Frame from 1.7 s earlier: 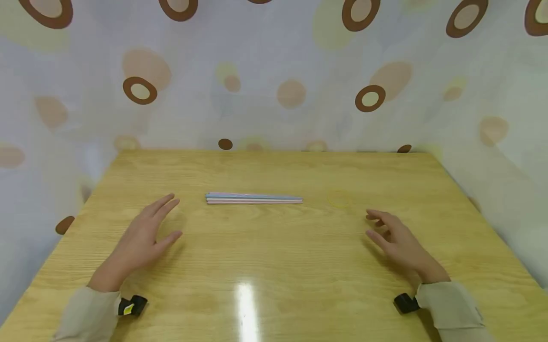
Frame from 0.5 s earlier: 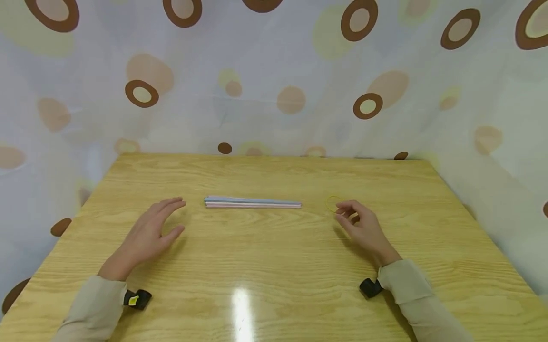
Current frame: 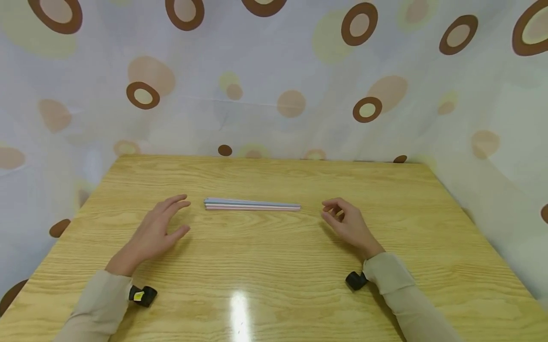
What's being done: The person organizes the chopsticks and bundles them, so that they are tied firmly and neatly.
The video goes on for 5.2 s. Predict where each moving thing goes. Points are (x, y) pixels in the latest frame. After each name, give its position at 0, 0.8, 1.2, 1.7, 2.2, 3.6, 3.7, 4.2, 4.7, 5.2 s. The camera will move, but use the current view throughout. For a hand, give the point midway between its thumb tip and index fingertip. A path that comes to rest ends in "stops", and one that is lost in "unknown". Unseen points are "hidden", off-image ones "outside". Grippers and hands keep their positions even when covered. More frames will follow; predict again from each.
left hand: (201, 213) (210, 208) (214, 203) (217, 203) (220, 201) (228, 206) (229, 206) (230, 206) (229, 208) (227, 210)
right hand: (328, 207) (314, 204) (308, 203) (300, 203) (297, 204) stops

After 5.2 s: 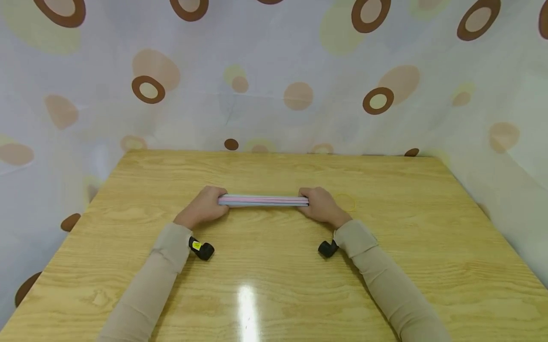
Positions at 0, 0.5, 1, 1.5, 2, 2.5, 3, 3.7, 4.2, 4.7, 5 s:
left hand: (233, 206) (232, 205) (238, 207) (242, 209) (247, 204) (247, 203) (246, 209) (248, 211) (249, 213) (252, 211) (248, 210)
right hand: (304, 204) (302, 204) (300, 201) (302, 191) (308, 181) (310, 179) (301, 185) (302, 189) (304, 184) (305, 185) (319, 176)

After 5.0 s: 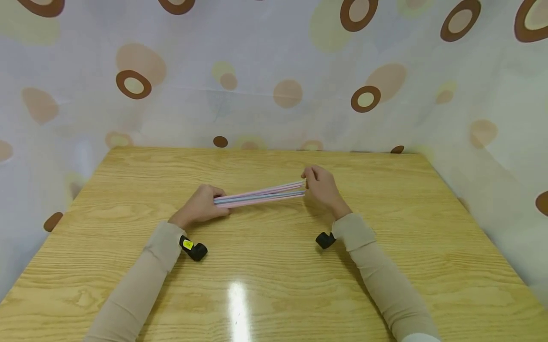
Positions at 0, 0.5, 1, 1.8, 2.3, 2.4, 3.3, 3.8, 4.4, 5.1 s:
yellow rubber band: (334, 199) (334, 199) (334, 199) (335, 198) (326, 185) (321, 184) (319, 173) (309, 171) (292, 183) (294, 188)
left hand: (237, 208) (238, 210) (238, 210) (239, 211) (240, 210) (240, 210) (242, 209) (242, 206) (243, 208) (251, 206)
right hand: (308, 173) (339, 185) (342, 192) (343, 194) (327, 178) (323, 176) (322, 170) (307, 165) (293, 179) (293, 182)

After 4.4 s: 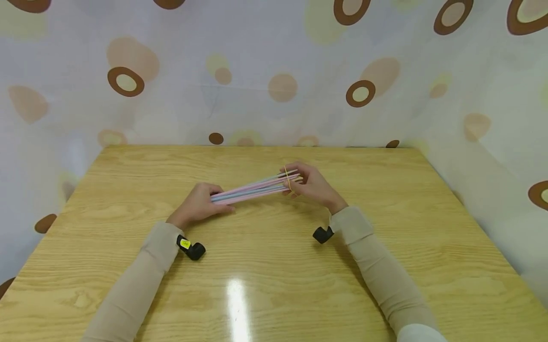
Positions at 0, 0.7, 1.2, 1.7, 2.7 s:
bunch of pastel chopsticks: (256, 189) (261, 186) (258, 176) (256, 173) (252, 169)
yellow rubber band: (288, 179) (290, 184) (286, 175) (281, 176) (284, 168)
left hand: (240, 205) (247, 204) (246, 199) (246, 197) (247, 194)
right hand: (289, 175) (289, 179) (289, 176) (284, 182) (287, 163)

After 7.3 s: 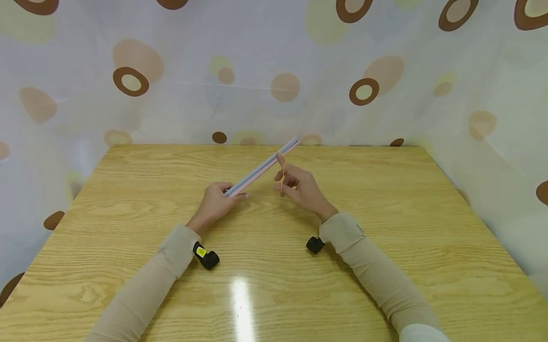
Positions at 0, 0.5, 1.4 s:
yellow rubber band: (283, 173) (293, 159) (311, 170)
left hand: (252, 196) (254, 194) (239, 182)
right hand: (280, 177) (297, 156) (322, 157)

